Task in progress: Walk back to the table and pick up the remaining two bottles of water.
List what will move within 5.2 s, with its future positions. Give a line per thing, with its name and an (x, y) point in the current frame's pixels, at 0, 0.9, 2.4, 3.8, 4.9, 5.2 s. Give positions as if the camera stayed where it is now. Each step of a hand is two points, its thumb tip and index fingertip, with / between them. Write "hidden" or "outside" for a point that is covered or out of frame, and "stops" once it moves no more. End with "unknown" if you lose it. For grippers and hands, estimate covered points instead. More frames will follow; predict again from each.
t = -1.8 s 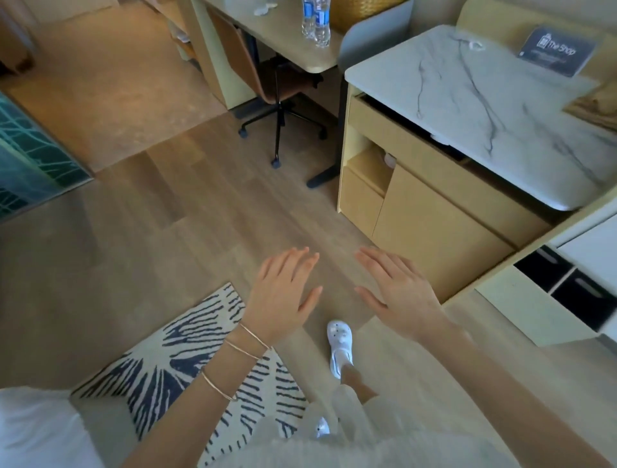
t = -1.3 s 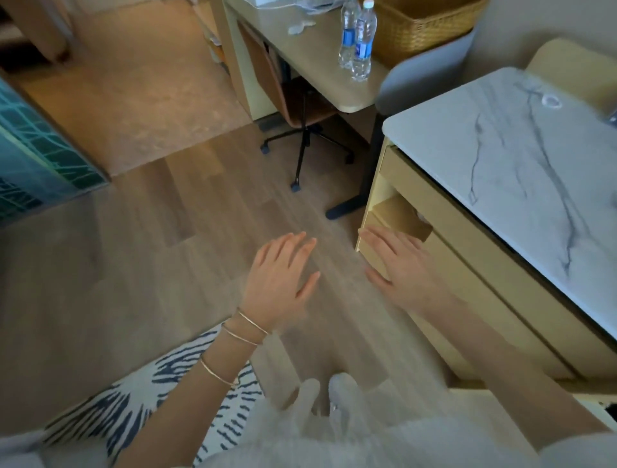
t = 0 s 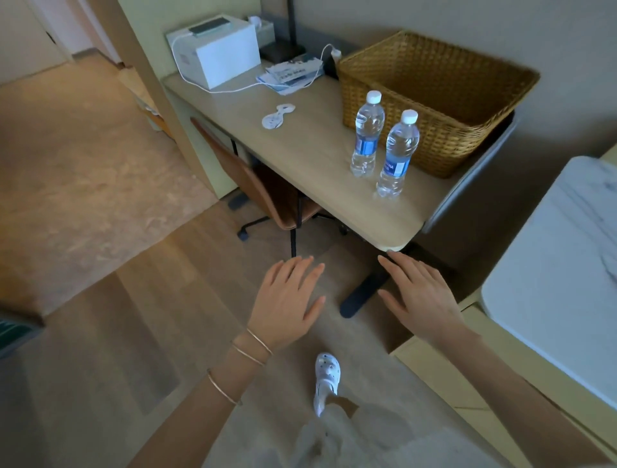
clear water bottle with blue label: (397, 157) (397, 157) (397, 157) (400, 154) (381, 176) (384, 171)
left hand: (321, 294)/(317, 268) (347, 161)/(353, 147) (340, 160)/(353, 152) (337, 194)/(347, 188) (343, 168)/(347, 155) (362, 146)/(364, 130)
right hand: (381, 293)/(383, 259) (393, 174)/(407, 151) (374, 180)/(397, 165) (382, 157)/(400, 150) (367, 169)/(389, 171) (370, 166)/(393, 166)

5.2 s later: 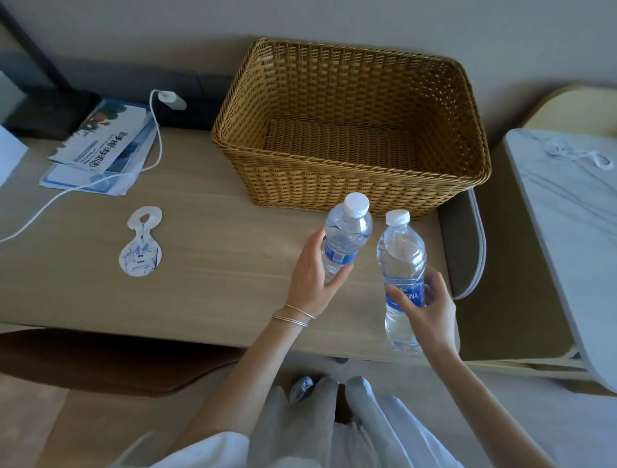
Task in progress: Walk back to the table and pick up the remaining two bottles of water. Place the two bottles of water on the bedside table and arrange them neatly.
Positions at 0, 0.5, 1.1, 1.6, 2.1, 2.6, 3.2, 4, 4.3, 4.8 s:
clear water bottle with blue label: (344, 239) (353, 243) (394, 304) (575, 466) outside outside outside hidden hidden hidden
clear water bottle with blue label: (403, 282) (417, 276) (457, 339) outside outside outside hidden hidden hidden hidden
left hand: (352, 261)/(329, 229) (364, 257)/(351, 229) (404, 320)/(383, 276) outside/(567, 423) outside outside outside unknown
right hand: (387, 289)/(410, 267) (400, 285)/(423, 262) (437, 332)/(470, 321) outside outside unknown

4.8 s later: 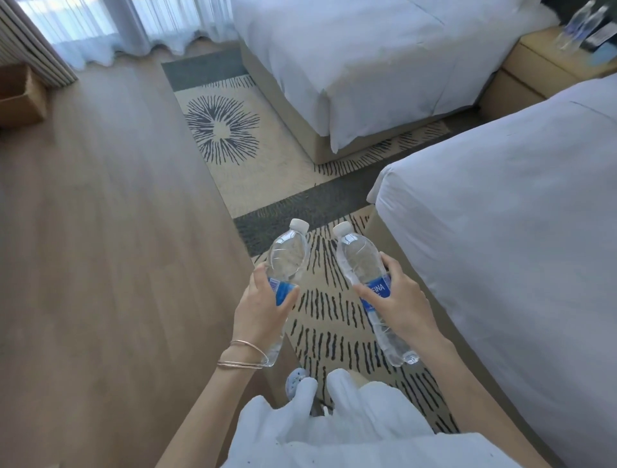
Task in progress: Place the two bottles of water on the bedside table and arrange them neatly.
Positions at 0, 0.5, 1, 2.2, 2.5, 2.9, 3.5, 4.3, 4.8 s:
clear water bottle with blue label: (282, 287) (294, 193) (333, 105) (381, 28) (416, 11) (444, 6) outside outside outside
clear water bottle with blue label: (373, 290) (364, 197) (391, 112) (415, 47) (450, 32) (477, 24) outside outside outside
left hand: (293, 284)/(267, 261) (304, 191)/(284, 175) (342, 104)/(327, 90) (389, 26)/(386, 18) (425, 8)/(421, 2) (452, 3)/outside outside outside outside
right hand: (353, 284)/(377, 251) (349, 187)/(369, 171) (381, 101)/(398, 94) (410, 34)/(429, 38) (447, 19)/(465, 22) (474, 12)/(492, 15) outside outside outside

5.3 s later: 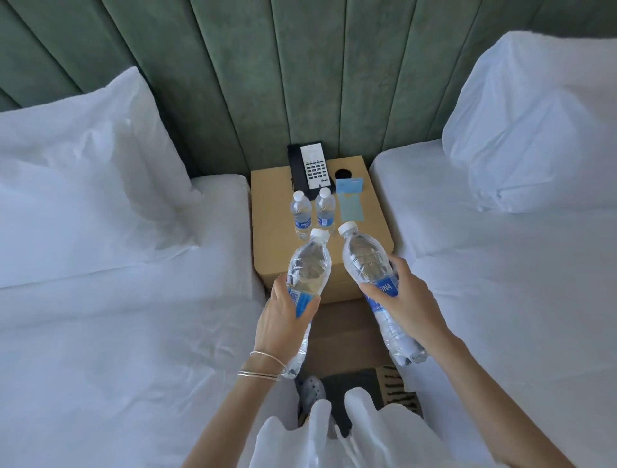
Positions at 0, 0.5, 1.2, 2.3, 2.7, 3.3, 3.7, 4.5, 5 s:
clear water bottle with blue label: (303, 298) (309, 212) (319, 229) (319, 227) (319, 230) (319, 228) (323, 228) (286, 232) (273, 232)
clear water bottle with blue label: (380, 290) (366, 212) (347, 229) (346, 228) (346, 228) (346, 228) (346, 226) (320, 230) (300, 229)
left hand: (315, 293)/(292, 275) (320, 216)/(297, 201) (328, 230)/(313, 218) (327, 233)/(313, 221) (328, 238)/(313, 222) (323, 255)/(313, 234) (333, 254)/(314, 237) (301, 252)/(281, 245) (287, 254)/(271, 243)
right hand: (360, 283)/(380, 256) (350, 204)/(366, 186) (339, 232)/(350, 214) (341, 243)/(352, 221) (352, 251)/(352, 246) (352, 253)/(353, 246) (341, 252)/(349, 237) (319, 257)/(326, 243) (300, 256)/(308, 240)

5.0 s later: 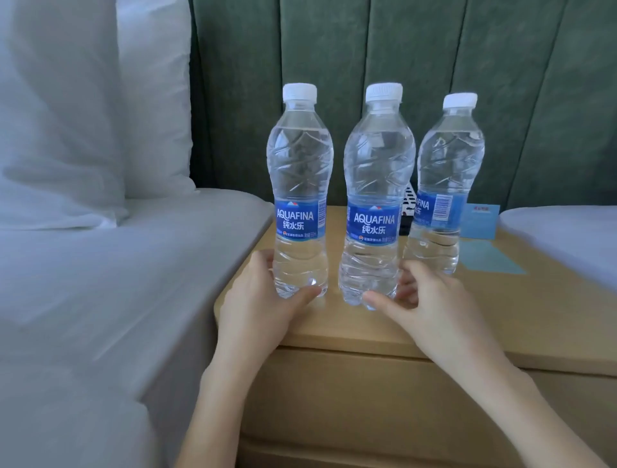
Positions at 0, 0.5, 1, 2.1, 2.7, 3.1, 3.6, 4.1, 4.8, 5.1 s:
clear water bottle with blue label: (300, 198) (280, 190) (275, 189) stops
clear water bottle with blue label: (375, 201) (335, 194) (329, 191) stops
clear water bottle with blue label: (378, 189) (378, 189) (378, 189) (378, 189) (378, 189) (386, 192) stops
clear water bottle with blue label: (443, 191) (443, 191) (443, 191) (471, 196) (506, 196) (506, 196) (506, 196) (506, 196) (498, 197) (477, 198)
left hand: (319, 286)/(283, 250) (296, 265)/(264, 246) (289, 259)/(259, 238) (386, 297)/(382, 318) (410, 334)/(377, 309) (389, 323)/(366, 309) (390, 328)/(366, 308) (389, 334)/(365, 311) (437, 345)/(412, 313) (437, 346)/(413, 314)
right hand: (360, 291)/(388, 265) (317, 268)/(354, 251) (313, 261)/(347, 247) (444, 267)/(474, 231) (367, 258)/(393, 206) (363, 251)/(390, 217) (368, 270)/(385, 220) (365, 268)/(386, 216) (469, 273)/(498, 228) (451, 275)/(483, 225)

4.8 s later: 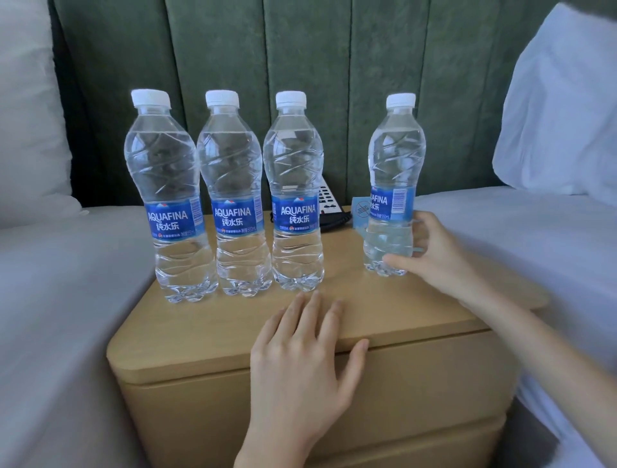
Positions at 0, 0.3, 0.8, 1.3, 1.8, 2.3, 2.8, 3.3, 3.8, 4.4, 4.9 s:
clear water bottle with blue label: (393, 188) (376, 190) (357, 191) (351, 191) stops
left hand: (357, 335)/(334, 308) (358, 336)/(335, 309) (356, 339)/(334, 309) (356, 339)/(336, 311) (357, 339)/(336, 311) (356, 345)/(339, 313) (328, 333)/(312, 319) (297, 313)/(288, 285) (296, 331)/(281, 313) stops
right hand: (380, 260)/(397, 216) (363, 265)/(385, 215) (345, 265)/(360, 215) (340, 264)/(356, 213) (346, 257)/(378, 184) (341, 256)/(377, 179) (338, 232)/(375, 153) (320, 222)/(355, 129) (336, 283)/(357, 194) (314, 296)/(302, 262) (308, 294)/(290, 255)

